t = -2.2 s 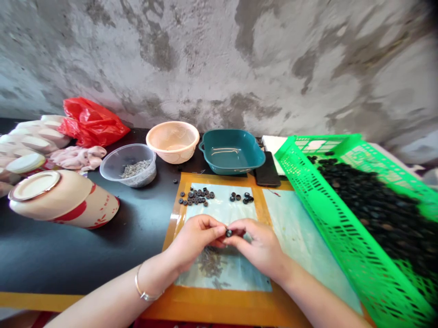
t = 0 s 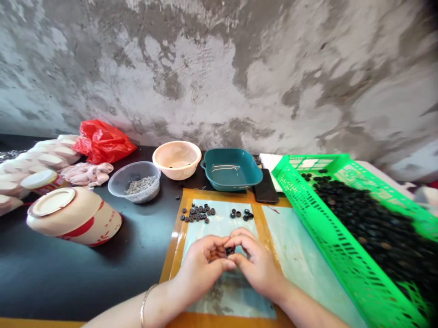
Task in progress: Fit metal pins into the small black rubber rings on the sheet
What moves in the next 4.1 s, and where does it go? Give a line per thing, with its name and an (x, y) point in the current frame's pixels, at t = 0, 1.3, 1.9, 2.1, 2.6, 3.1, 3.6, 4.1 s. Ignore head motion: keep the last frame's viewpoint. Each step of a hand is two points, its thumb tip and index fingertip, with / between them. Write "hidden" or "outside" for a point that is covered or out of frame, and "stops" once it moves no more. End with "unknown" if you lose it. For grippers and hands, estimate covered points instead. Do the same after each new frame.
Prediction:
black rubber ring: (230, 251) (253, 235) hidden hidden hidden hidden hidden hidden
left hand: (237, 266)/(232, 247) (218, 230)/(216, 223) (219, 230)/(217, 225) (220, 234)/(221, 230) (218, 271)/(221, 270) (211, 233)/(212, 232) (209, 226)/(212, 224) (215, 235)/(215, 226)
right hand: (230, 252)/(226, 250) (254, 237)/(247, 234) (244, 218)/(240, 205) (239, 220)/(235, 213) (233, 252)/(230, 244) (236, 222)/(233, 218) (224, 262)/(224, 262) (226, 262)/(220, 261)

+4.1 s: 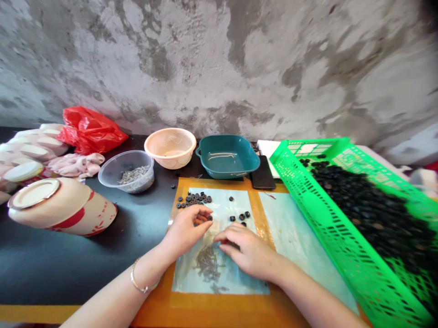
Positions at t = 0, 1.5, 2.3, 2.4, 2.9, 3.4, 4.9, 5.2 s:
small dark round insert: hidden hidden (217, 237) (218, 237) (219, 227) (217, 225) (223, 232) hidden
left hand: (211, 222)/(212, 213) (213, 241)/(213, 234) (218, 243)/(219, 237) (220, 244)/(221, 239) (222, 233)/(219, 225) (221, 229)/(217, 222) (223, 236)/(221, 231) (224, 233)/(222, 232)
right hand: (222, 247)/(216, 247) (224, 232)/(218, 232) (224, 238)/(222, 226) (223, 237)/(223, 225) (228, 229)/(227, 219) (230, 231)/(223, 224) (227, 236)/(224, 231) (224, 238)/(223, 233)

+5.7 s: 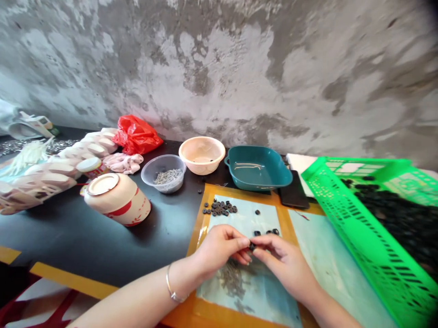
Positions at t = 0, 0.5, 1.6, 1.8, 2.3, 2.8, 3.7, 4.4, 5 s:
black rubber ring: (252, 246) (254, 255) (259, 261) (259, 262) (260, 264) (259, 264) (262, 266) (262, 268) (263, 263)
left hand: (254, 239)/(249, 246) (258, 244)/(250, 255) (257, 252)/(248, 257) (259, 253)/(251, 260) (259, 254)/(253, 262) (259, 255)/(254, 260) (260, 259)/(255, 261) (259, 261)/(255, 262) (261, 260)/(261, 258)
right hand: (253, 249)/(249, 242) (252, 257)/(245, 243) (258, 272)/(247, 245) (261, 273)/(250, 250) (259, 270)/(252, 253) (260, 273)/(252, 251) (264, 275)/(252, 250) (261, 278)/(253, 251) (262, 270)/(252, 249)

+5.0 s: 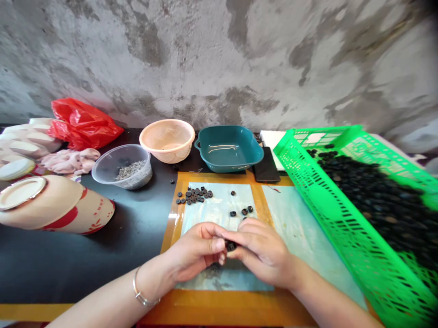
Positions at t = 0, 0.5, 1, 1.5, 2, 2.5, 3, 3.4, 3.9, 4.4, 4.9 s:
black rubber ring: (231, 246) (229, 245) (229, 249) (230, 249) (229, 247) (232, 238) (228, 243) (233, 234) hidden hidden hidden
left hand: (227, 245)/(230, 241) (226, 240)/(222, 243) (225, 243)/(226, 246) (227, 245)/(229, 246) (227, 240)/(224, 247) (230, 235)/(233, 236) (234, 256)/(235, 241) (230, 244)/(226, 213) (211, 211)/(212, 203) (215, 220)/(223, 212) (232, 215)/(239, 214)
right hand: (230, 253)/(220, 235) (230, 251)/(222, 232) (229, 256)/(219, 233) (230, 257)/(219, 231) (228, 253)/(223, 234) (231, 242)/(226, 231) (230, 244)/(226, 245) (229, 242)/(224, 231) (271, 197)/(262, 193) (218, 246)/(220, 247) (246, 215)/(244, 218)

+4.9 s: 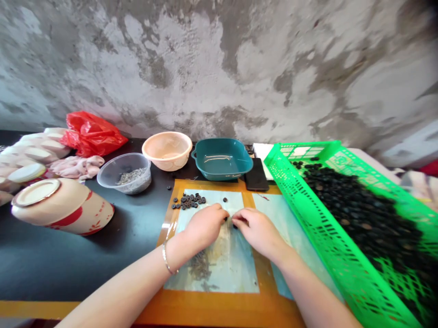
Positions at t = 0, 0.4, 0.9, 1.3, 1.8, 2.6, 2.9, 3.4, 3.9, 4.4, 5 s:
small dark round insert: hidden hidden hidden hidden hidden hidden hidden (211, 217) (214, 224) (214, 229) (211, 221)
small metal pin: (231, 219) (232, 217) (232, 215) (231, 215) (227, 219) (226, 219) (226, 219) (221, 223) (219, 226) (216, 230) hidden
left hand: (223, 220)/(230, 219) (219, 221)/(219, 215) (209, 204)/(209, 197) (205, 204)/(209, 206) (195, 208)/(196, 204) (196, 208)/(197, 206) (193, 205)/(196, 203) (213, 217)/(214, 212) (220, 228)/(214, 223) (219, 233)/(213, 228) (213, 222)/(213, 217)
right hand: (235, 219)/(233, 222) (235, 216)/(234, 219) (236, 214)/(234, 218) (233, 216)/(232, 219) (230, 219)/(229, 222) (230, 219)/(229, 223) (229, 219)/(229, 223) (224, 222)/(224, 225) (223, 226)/(222, 230) (219, 228)/(218, 234) (222, 222)/(219, 217)

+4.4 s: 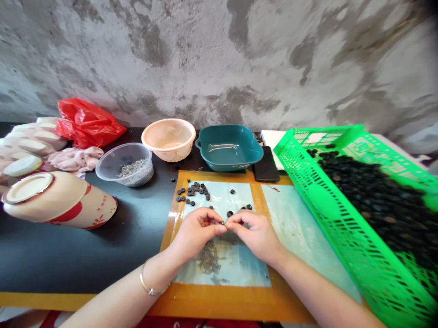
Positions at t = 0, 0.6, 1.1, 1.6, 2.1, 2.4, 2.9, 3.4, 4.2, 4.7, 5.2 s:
black rubber ring: (230, 214) (230, 211) (228, 218) (228, 222) (228, 222) (227, 225) (224, 227) (225, 229) (223, 233) (226, 234) (229, 237)
left hand: (228, 228)/(221, 222) (221, 217)/(221, 211) (226, 220)/(222, 215) (226, 223)/(221, 217) (226, 223)/(222, 218) (226, 224)/(222, 225) (225, 220)/(219, 228) (226, 222)/(222, 229) (223, 225)/(221, 229) (228, 225)/(229, 233) (235, 251)/(234, 228)
right hand: (227, 222)/(227, 228) (231, 215)/(227, 210) (229, 223)/(223, 212) (227, 227)/(225, 219) (227, 228)/(225, 219) (226, 230)/(224, 222) (226, 232)/(221, 222) (225, 232)/(225, 229) (223, 237)/(217, 222) (224, 237)/(218, 226) (227, 240)/(229, 238)

